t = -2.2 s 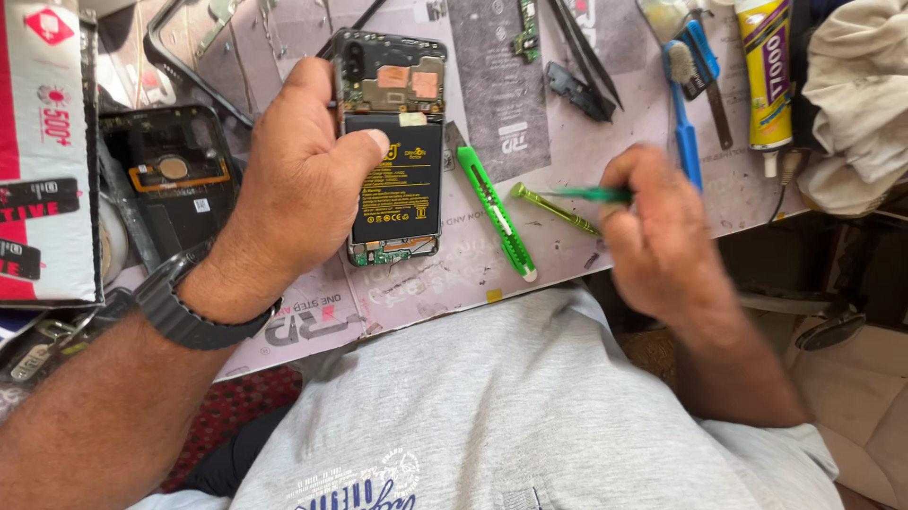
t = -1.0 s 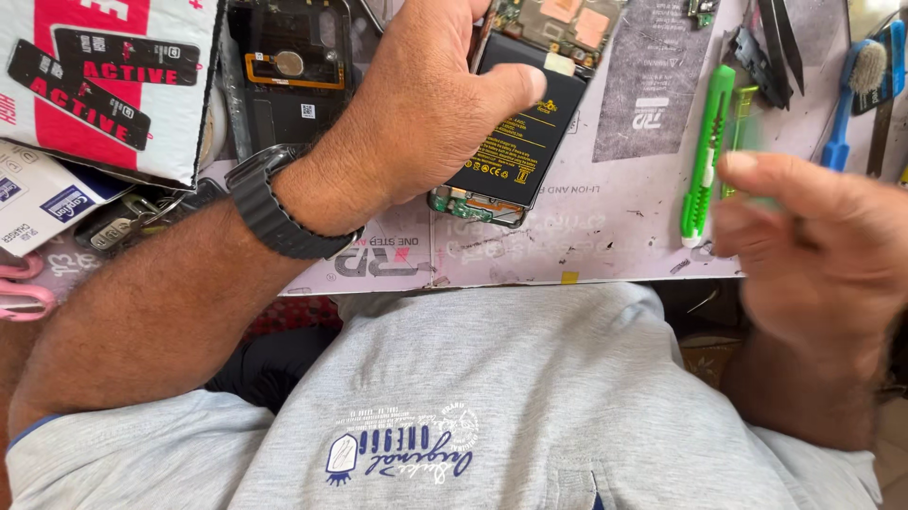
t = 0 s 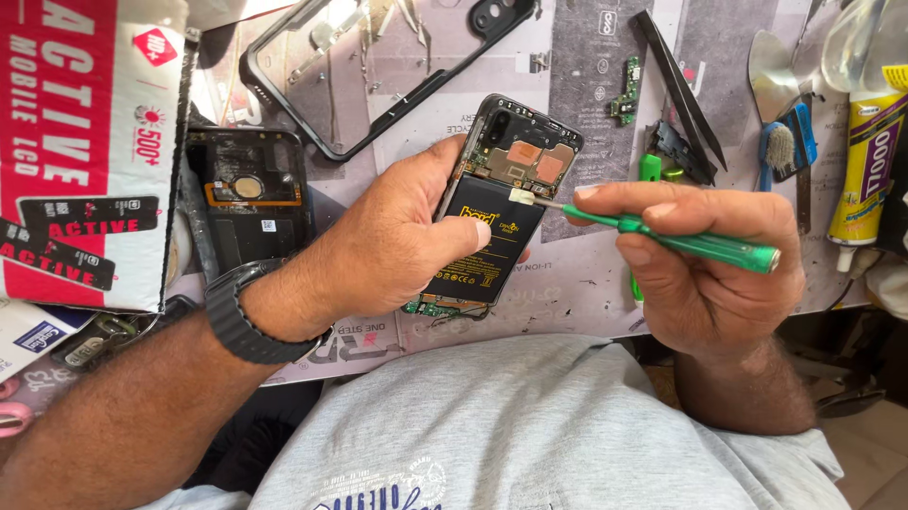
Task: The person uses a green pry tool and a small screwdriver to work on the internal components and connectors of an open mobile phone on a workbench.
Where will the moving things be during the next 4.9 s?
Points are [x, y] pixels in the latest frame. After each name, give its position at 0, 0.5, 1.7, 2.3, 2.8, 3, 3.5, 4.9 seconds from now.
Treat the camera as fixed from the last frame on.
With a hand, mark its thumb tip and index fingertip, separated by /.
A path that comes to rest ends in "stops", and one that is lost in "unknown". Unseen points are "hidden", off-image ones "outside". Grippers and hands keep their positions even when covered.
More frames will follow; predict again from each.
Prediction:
open mobile phone: [494, 210] [504, 217] [509, 233] [489, 182] [491, 184] [486, 181] [465, 188] [458, 183]
green-handled flat screwdriver: [660, 234] [652, 239] [656, 183] [669, 290] [644, 280] [632, 286] [571, 354] [497, 357]
left hand: [483, 233]/[521, 171] [491, 241]/[529, 178] [502, 273]/[544, 202] [488, 210]/[524, 145] [494, 207]/[527, 142] [491, 204]/[518, 141] [458, 195]/[502, 140] [438, 164]/[497, 139]
right hand: [639, 238]/[677, 205] [632, 243]/[668, 205] [654, 193]/[659, 163] [646, 298]/[684, 249] [626, 286]/[661, 246] [603, 284]/[649, 253] [537, 358]/[564, 331] [464, 353]/[497, 335]

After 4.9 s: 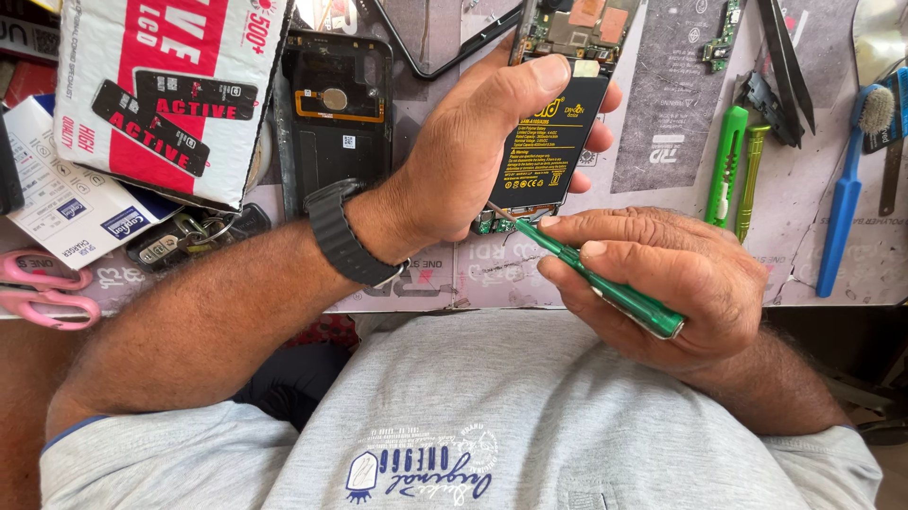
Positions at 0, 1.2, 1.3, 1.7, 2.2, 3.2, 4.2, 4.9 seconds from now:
open mobile phone: [556, 99] [550, 96] [552, 93] [559, 89] [563, 101] [561, 97] [586, 164] [604, 171]
green-handled flat screwdriver: [589, 273] [542, 304] [528, 292] [517, 282] [623, 294] [590, 294] [702, 215] [690, 180]
left hand: [547, 68]/[602, 58] [528, 57]/[585, 40] [532, 55]/[586, 33] [538, 49]/[591, 39] [530, 49]/[614, 56] [533, 54]/[599, 64] [567, 206]/[626, 155] [559, 216]/[641, 156]
right hand: [545, 274]/[601, 243] [511, 288]/[553, 280] [504, 293]/[546, 291] [502, 292]/[548, 309] [598, 295]/[649, 276] [569, 287]/[609, 275] [698, 200]/[767, 165] [746, 183]/[768, 147]

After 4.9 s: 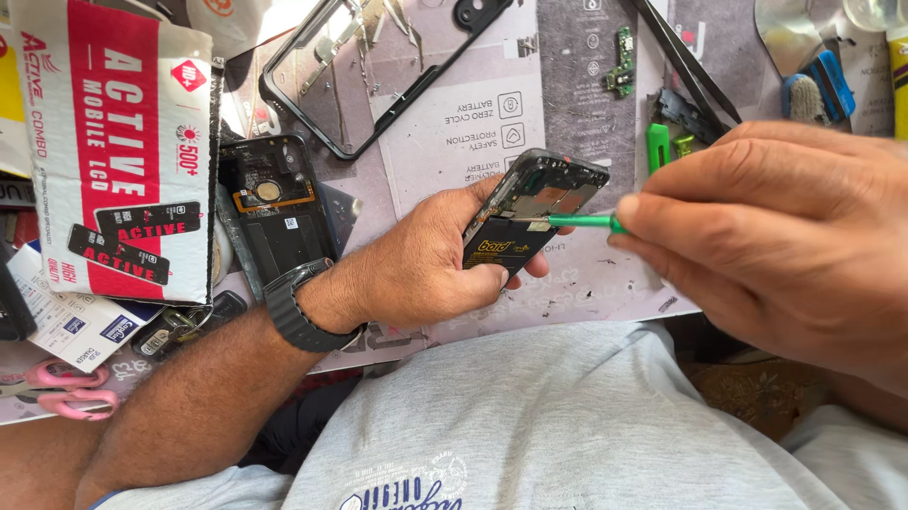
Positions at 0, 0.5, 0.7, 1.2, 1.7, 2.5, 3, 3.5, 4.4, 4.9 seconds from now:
open mobile phone: [522, 227] [488, 205] [480, 179] [457, 146] [579, 142] [497, 207] [496, 201] [492, 215] [502, 219] [500, 209]
green-handled flat screwdriver: [610, 222] [695, 258] [650, 241] [631, 194] stops
left hand: [485, 277]/[558, 206] [476, 248]/[529, 169] [462, 184]/[514, 129] [409, 123]/[445, 87] [239, 91]/[483, 111] [514, 200]/[524, 177] [513, 197]/[511, 187] [510, 197]/[506, 174] [494, 167]/[514, 155] [499, 181]/[517, 101]
right hand: [628, 238]/[631, 207] [689, 281]/[700, 260] [623, 245]/[642, 258] [526, 297]/[563, 191] [682, 206]/[733, 61] [580, 205]/[621, 109] [552, 187]/[576, 134] [549, 216]/[573, 156] [557, 201]/[571, 149] [558, 204]/[575, 147]

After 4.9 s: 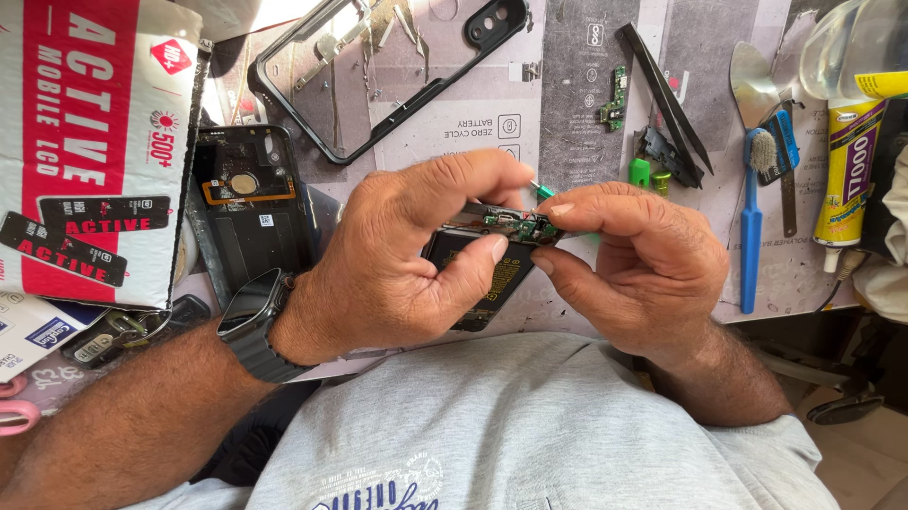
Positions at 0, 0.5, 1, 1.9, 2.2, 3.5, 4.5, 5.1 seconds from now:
open mobile phone: [490, 269] [488, 269] [500, 283] [514, 306] [496, 300] [496, 300] [486, 259] [477, 257]
left hand: [492, 243]/[520, 174] [478, 217]/[504, 173] [499, 209]/[504, 175] [569, 256]/[565, 192] [549, 218]/[520, 225] [461, 245]/[502, 252] [494, 249]/[522, 201] [488, 247]/[515, 216]
right hand: [540, 261]/[564, 213] [553, 249]/[571, 199] [570, 246]/[582, 204] [558, 255]/[571, 206] [558, 260]/[570, 211] [568, 255]/[591, 203] [542, 259]/[572, 212] [519, 268]/[527, 245]

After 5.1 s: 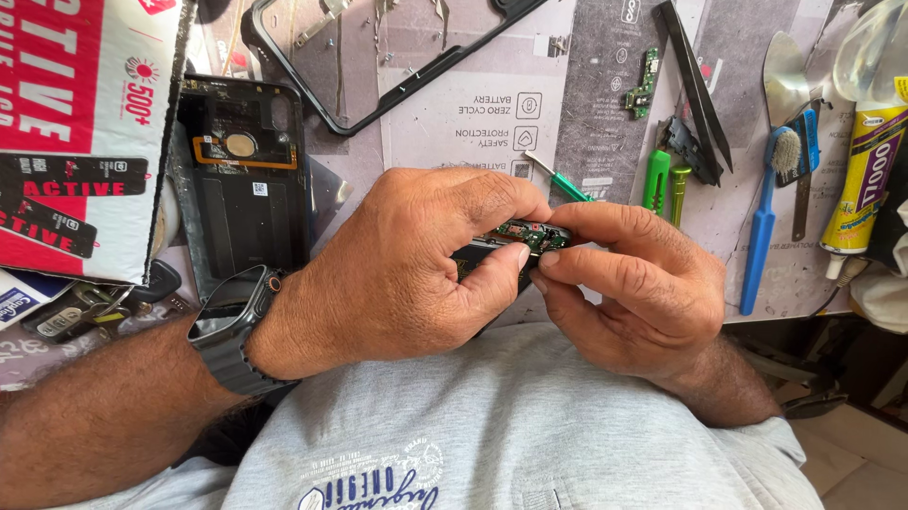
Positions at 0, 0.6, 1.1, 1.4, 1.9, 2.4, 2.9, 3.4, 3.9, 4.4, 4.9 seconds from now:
open mobile phone: [499, 258] [497, 256] [495, 258] [496, 258] [499, 257] [497, 258] [495, 259] [497, 257] [497, 257] [497, 256] [513, 276]
left hand: [515, 250]/[548, 219] [512, 250]/[544, 222] [518, 249]/[545, 225] [514, 257]/[541, 225] [519, 258]/[535, 233] [520, 258]/[535, 229] [521, 260]/[537, 231] [521, 258]/[532, 232] [519, 254]/[539, 227] [523, 254]/[531, 238] [507, 241]/[536, 232]
right hand: [539, 270]/[555, 250] [536, 268]/[550, 254] [534, 269]/[546, 253] [533, 271]/[544, 254] [536, 268]/[547, 254] [540, 272]/[573, 241] [546, 271]/[572, 242] [555, 266]/[571, 239] [550, 262]/[573, 236] [548, 269]/[568, 235] [549, 272]/[565, 237]

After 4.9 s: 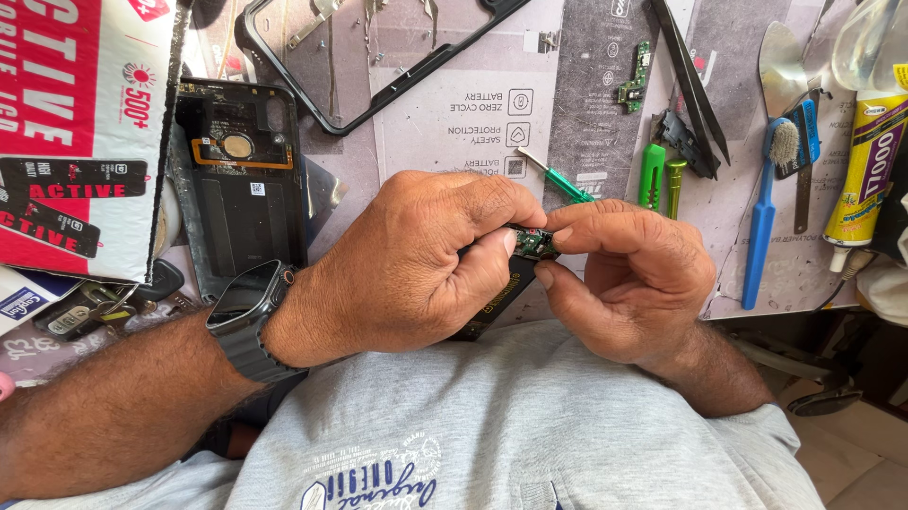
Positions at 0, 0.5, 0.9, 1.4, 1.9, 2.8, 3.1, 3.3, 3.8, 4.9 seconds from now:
open mobile phone: [511, 272] [515, 272] [503, 261] [497, 257] [496, 257] [493, 253] stops
left hand: [504, 237]/[534, 227] [504, 238]/[538, 227] [512, 253]/[536, 228] [524, 255]/[536, 229] [518, 259]/[540, 226] [519, 256]/[531, 227] [517, 252]/[528, 232] stops

